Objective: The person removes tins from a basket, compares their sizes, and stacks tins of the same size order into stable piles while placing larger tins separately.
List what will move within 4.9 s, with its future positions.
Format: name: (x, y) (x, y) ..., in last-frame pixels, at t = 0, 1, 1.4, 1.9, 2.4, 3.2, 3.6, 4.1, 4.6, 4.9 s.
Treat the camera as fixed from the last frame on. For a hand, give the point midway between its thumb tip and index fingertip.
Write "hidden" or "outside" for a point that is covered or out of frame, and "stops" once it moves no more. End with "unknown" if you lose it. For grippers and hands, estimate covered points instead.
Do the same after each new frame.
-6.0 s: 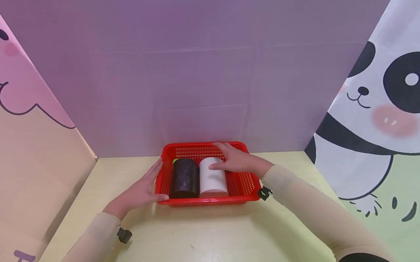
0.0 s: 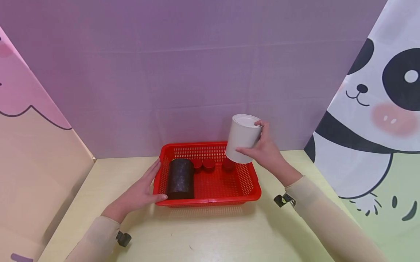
large white tin: (243, 138) (266, 134) (268, 138) (265, 144) (262, 148) stops
right hand: (253, 136) (273, 135) (276, 138) (273, 144) (270, 147) (267, 150) (268, 150) (267, 150) (270, 147) (274, 144)

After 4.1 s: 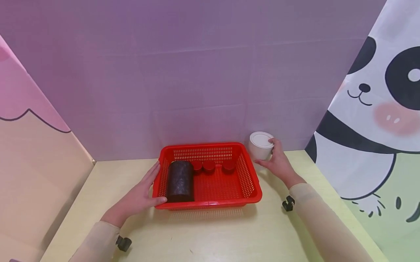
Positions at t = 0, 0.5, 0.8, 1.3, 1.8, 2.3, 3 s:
right hand: (268, 150) (271, 148) (275, 144) (272, 142) (266, 141) (251, 143) (233, 147)

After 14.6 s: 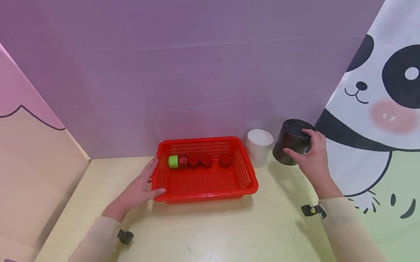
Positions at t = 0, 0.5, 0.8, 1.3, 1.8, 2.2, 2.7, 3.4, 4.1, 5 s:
large black tin: (293, 142) (291, 142) (290, 144) (286, 146) (283, 148) stops
right hand: (298, 140) (299, 141) (298, 142) (295, 144) (291, 145) (290, 145) (289, 146) (289, 145) (293, 139) (255, 140)

